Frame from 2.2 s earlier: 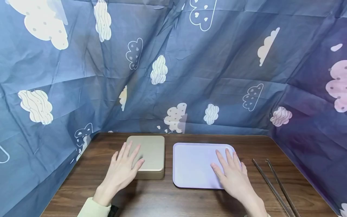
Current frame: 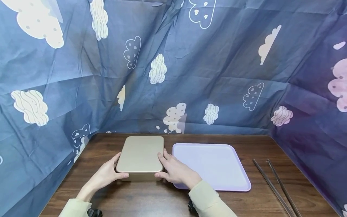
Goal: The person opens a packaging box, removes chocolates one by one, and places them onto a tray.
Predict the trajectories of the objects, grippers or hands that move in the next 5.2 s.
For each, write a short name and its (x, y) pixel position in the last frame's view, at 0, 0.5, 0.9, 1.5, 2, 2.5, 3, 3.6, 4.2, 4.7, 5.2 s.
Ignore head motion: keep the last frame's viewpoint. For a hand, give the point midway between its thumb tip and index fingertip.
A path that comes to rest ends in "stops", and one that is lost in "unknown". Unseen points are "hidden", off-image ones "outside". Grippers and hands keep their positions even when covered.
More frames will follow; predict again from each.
gold square tin lid: (142, 154) (143, 152) (143, 152) (143, 151) (142, 151) (142, 150) (142, 150) (142, 150) (142, 149) (142, 146) (142, 144)
left hand: (130, 162) (131, 162) (132, 161) (131, 161) (130, 161) (131, 161) (131, 160) (128, 149) (129, 146) (130, 143) (129, 141)
right hand: (162, 163) (165, 159) (166, 158) (165, 159) (163, 161) (166, 158) (165, 157) (166, 148) (166, 146) (166, 144) (167, 141)

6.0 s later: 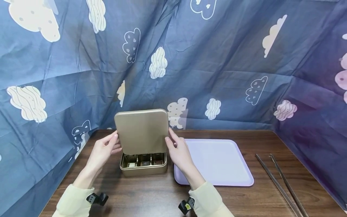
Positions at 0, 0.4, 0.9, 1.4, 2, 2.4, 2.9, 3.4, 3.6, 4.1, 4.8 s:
gold square tin lid: (142, 131) (142, 146) (145, 152) (142, 177) (141, 192) (140, 195) stops
left hand: (124, 133) (126, 141) (128, 143) (127, 161) (123, 191) (123, 196) (123, 196) (122, 187) (121, 176) (124, 155) (129, 147)
right hand: (173, 132) (176, 136) (176, 141) (173, 169) (173, 190) (174, 197) (174, 196) (176, 187) (182, 178) (215, 154) (273, 158)

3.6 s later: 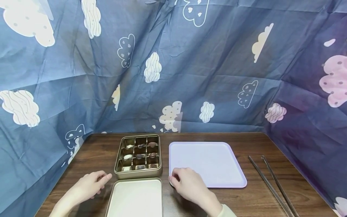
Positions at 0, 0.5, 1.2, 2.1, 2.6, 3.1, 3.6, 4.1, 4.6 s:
metal tongs: (274, 187) (274, 187) (274, 187) (274, 187) (274, 180) (273, 172) (268, 153) (242, 144) (217, 142)
left hand: (116, 179) (119, 159) (124, 150) (127, 151) stops
right hand: (176, 180) (208, 156) (264, 158) (285, 192) unknown

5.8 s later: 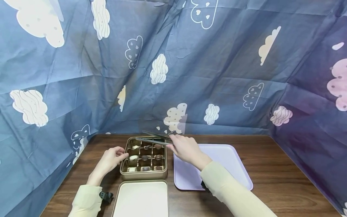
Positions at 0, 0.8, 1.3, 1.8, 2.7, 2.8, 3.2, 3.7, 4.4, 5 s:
metal tongs: (162, 140) (147, 138) (140, 142) (142, 139) (141, 141) (142, 140) (146, 136) (171, 137) (205, 147) (202, 150)
white oval chocolate: (136, 147) (136, 147) (136, 147) (136, 147) (135, 147) (136, 146) (136, 143) (153, 142) (186, 147) (185, 153)
right hand: (174, 141) (161, 136) (149, 133) (152, 132) (151, 133) (152, 133) (159, 132) (184, 140) (216, 149) (215, 155)

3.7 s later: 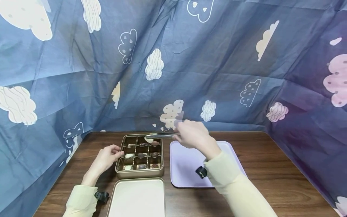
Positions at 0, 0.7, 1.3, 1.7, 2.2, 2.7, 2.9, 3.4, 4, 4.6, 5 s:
metal tongs: (168, 135) (201, 145) (199, 147) (195, 146) (183, 141) (176, 141) (168, 145) (153, 150) (147, 154) (134, 152) (133, 151)
white oval chocolate: (149, 140) (182, 145) (182, 150) stops
right hand: (181, 138) (213, 147) (212, 153) (207, 153) (195, 146) (189, 147) (181, 149) (169, 152) (162, 149) (146, 146) (145, 146)

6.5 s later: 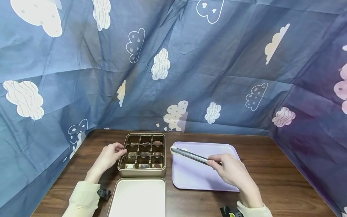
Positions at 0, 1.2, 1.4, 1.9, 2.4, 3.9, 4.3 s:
metal tongs: (198, 158) (206, 167) (206, 167) (207, 167) (210, 159) (171, 159) (157, 155)
white oval chocolate: (173, 149) (185, 162) (185, 162) (185, 161) (185, 161) (185, 161) hidden
right hand: (211, 163) (221, 172) (221, 172) (222, 171) (225, 165) (188, 164) (172, 156)

